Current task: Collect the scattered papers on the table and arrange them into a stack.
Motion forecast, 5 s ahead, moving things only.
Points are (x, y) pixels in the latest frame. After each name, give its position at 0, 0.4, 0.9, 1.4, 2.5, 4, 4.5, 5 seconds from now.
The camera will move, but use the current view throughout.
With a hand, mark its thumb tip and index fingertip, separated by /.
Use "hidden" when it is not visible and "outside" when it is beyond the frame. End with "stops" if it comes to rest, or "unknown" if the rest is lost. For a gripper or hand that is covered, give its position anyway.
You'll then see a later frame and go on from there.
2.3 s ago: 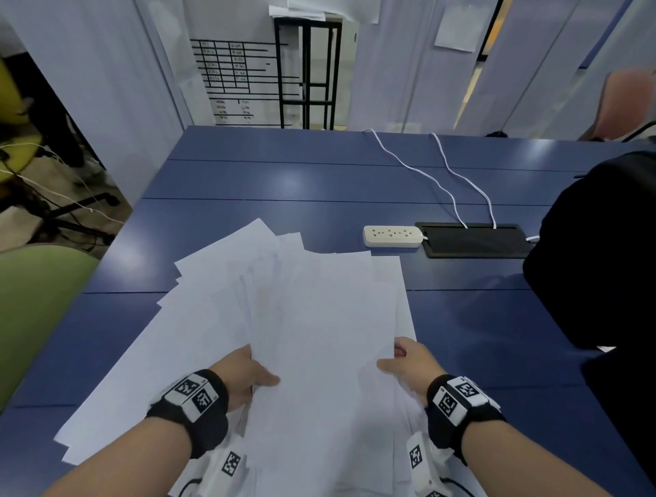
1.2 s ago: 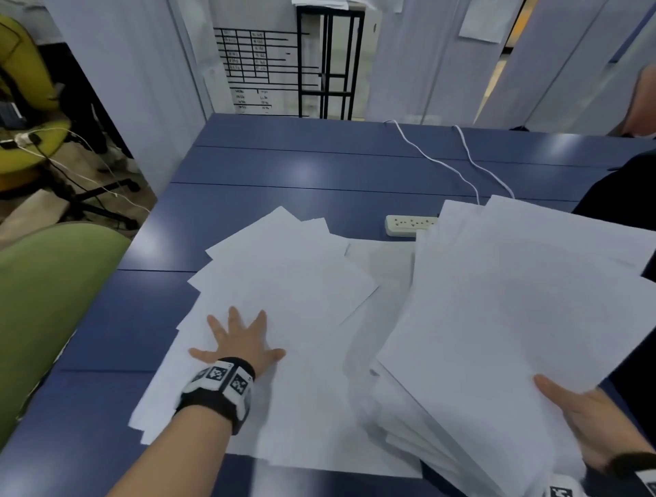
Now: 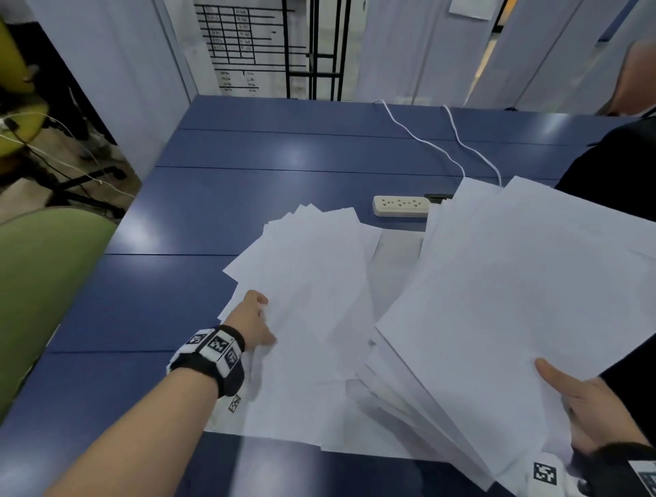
stack of white paper sheets: (507, 318) (494, 316) (495, 315) (421, 306) (397, 334) (503, 326) (491, 336) (499, 332)
left hand: (271, 337)/(263, 304) (263, 342)/(208, 322) (250, 342)/(233, 328) (160, 299)/(147, 290) (340, 331)/(326, 304) (276, 355)/(230, 343) (278, 346)/(254, 362) (316, 302)/(314, 293)
right hand: (534, 360)/(518, 358) (520, 353)/(502, 339) (521, 351)/(504, 338) (436, 342)/(425, 333) (430, 342)/(421, 345) (530, 367)/(531, 354) (532, 368)/(523, 357) (531, 365)/(518, 350)

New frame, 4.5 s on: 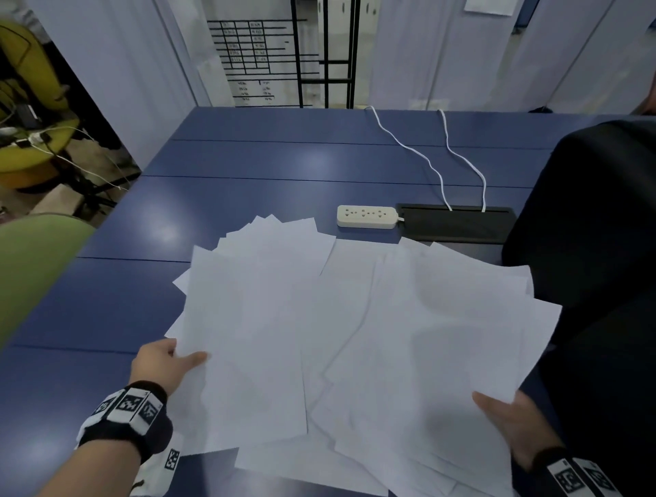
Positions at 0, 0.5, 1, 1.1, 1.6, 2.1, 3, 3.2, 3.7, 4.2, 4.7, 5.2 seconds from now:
stack of white paper sheets: (436, 359) (443, 356) (442, 361) (442, 361) (434, 356) (399, 347) (380, 364) (381, 351) (309, 341) (188, 316) (164, 322) (223, 320)
left hand: (206, 354)/(178, 367) (227, 314)/(232, 304) (295, 350)/(282, 341) (293, 348)/(288, 344) (208, 300)/(209, 283) (276, 327)/(269, 307) (315, 362)/(297, 360) (308, 352)/(295, 356) (254, 366)/(263, 338) (142, 350)/(144, 325) (113, 358)/(122, 334) (171, 339)/(179, 308)
right hand: (473, 398)/(467, 385) (471, 395)/(463, 377) (471, 395)/(464, 379) (471, 396)/(464, 379) (473, 394)/(467, 377) (430, 375)/(424, 356) (416, 389)/(417, 367) (419, 397)/(423, 372) (359, 369)/(356, 344) (329, 322)/(329, 316) (280, 315)/(327, 295) (350, 341)/(387, 318)

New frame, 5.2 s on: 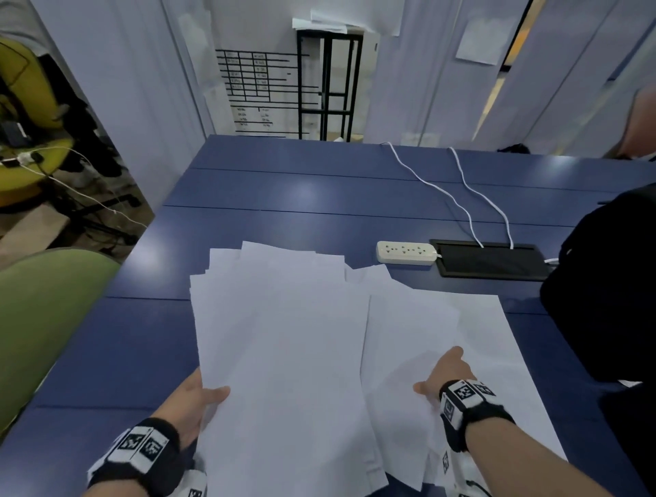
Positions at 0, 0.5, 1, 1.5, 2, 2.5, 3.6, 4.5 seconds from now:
stack of white paper sheets: (282, 369) (275, 369) (277, 375) (279, 378) (295, 378) (282, 378) (270, 379) (268, 375)
left hand: (230, 393)/(234, 356) (224, 392)/(233, 358) (223, 393)/(233, 361) (222, 394)/(234, 366) (227, 354)/(239, 361) (238, 358)/(237, 355) (222, 389)/(224, 361) (223, 391)/(227, 363)
right hand: (416, 387)/(450, 361) (398, 384)/(436, 372) (410, 383)/(415, 372) (498, 323)/(488, 328) (358, 383)/(371, 363) (349, 379)/(350, 364) (473, 401)/(498, 404) (512, 341)/(504, 340)

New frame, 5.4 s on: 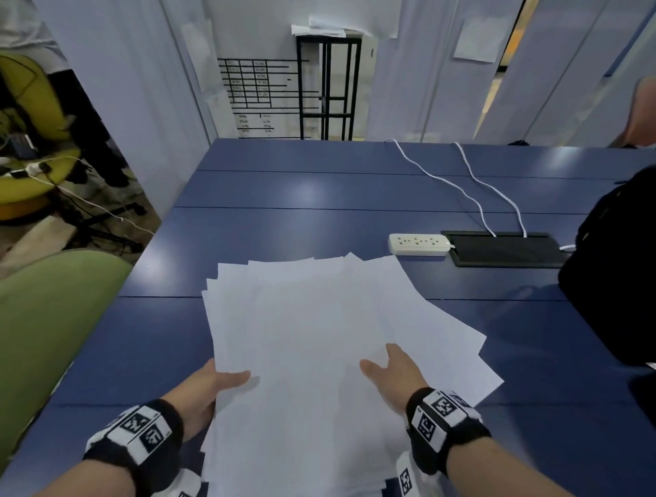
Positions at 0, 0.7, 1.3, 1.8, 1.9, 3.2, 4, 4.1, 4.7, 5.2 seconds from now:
stack of white paper sheets: (308, 374) (340, 324) (509, 343) (516, 350) (512, 353) (480, 353) (468, 375) (469, 377) (472, 369) (484, 375)
left hand: (261, 378)/(258, 353) (292, 376)/(287, 332) (370, 356)/(337, 321) (291, 358)/(283, 314) (314, 360)/(275, 328) (313, 343)/(294, 333) unknown
right hand: (363, 359)/(379, 348) (389, 363)/(385, 340) (560, 391)/(540, 369) (572, 393)/(545, 375) (581, 400)/(541, 379) (527, 392)/(524, 376) (520, 388)/(510, 380) (519, 387)/(510, 379) (546, 349)/(515, 370) (524, 374)/(513, 375)

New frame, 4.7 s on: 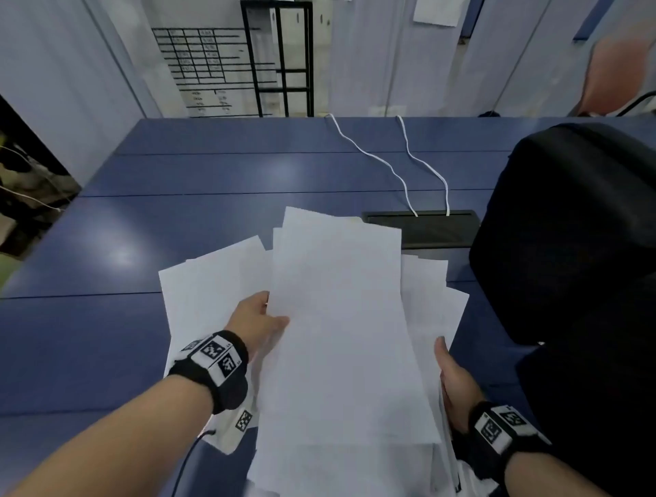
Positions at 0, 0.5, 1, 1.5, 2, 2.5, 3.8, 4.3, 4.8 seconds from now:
stack of white paper sheets: (354, 359) (363, 365) (358, 360) (357, 364) (362, 372) (352, 369) (364, 359) (367, 360) (359, 372)
left hand: (285, 323)/(287, 309) (322, 339)/(315, 321) (198, 332)/(181, 339) (209, 327)/(196, 324) (158, 285)/(159, 270) (305, 350)/(290, 331) (187, 373)/(164, 371) (153, 295)/(157, 278) (285, 365)/(268, 356)
right hand: (428, 335)/(408, 356) (399, 362)/(401, 361) (399, 372)/(399, 363) (398, 373)/(400, 363) (410, 356)/(407, 360) (425, 342)/(416, 368) (402, 375)/(405, 363) (407, 376)/(408, 368) (425, 354)/(410, 367)

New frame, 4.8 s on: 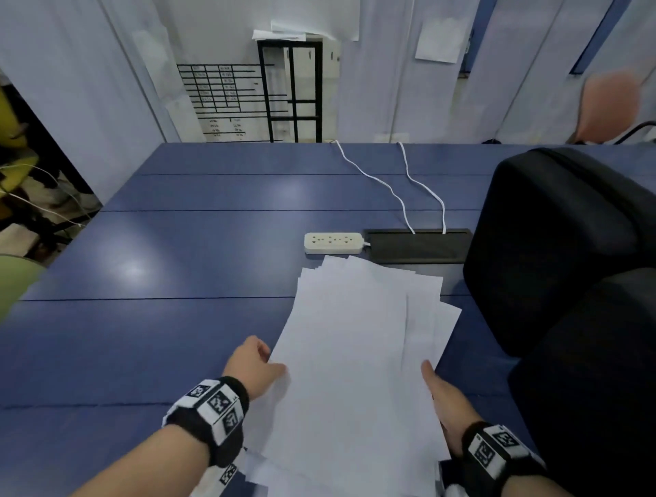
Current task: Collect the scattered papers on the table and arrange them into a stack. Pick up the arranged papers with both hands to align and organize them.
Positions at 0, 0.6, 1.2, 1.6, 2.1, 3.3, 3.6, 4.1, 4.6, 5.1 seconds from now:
stack of white paper sheets: (354, 377) (320, 338) (221, 237) (221, 158) (229, 267) (218, 214) (225, 239) (217, 246) (207, 252) (210, 260)
left hand: (283, 368)/(267, 359) (262, 361)/(244, 339) (144, 270)/(140, 248) (128, 223)/(119, 205) (180, 285)/(173, 246) (170, 250)/(167, 216) (173, 268)/(183, 227) (157, 279)/(166, 230) (143, 280)/(171, 241) (137, 278)/(173, 241)
right hand: (417, 361)/(403, 375) (364, 387)/(359, 354) (270, 302)/(279, 291) (266, 245)/(285, 228) (287, 283)/(302, 265) (253, 237)/(304, 206) (272, 214)/(333, 210) (306, 183)/(322, 181) (295, 184)/(336, 187) (311, 199)/(337, 198)

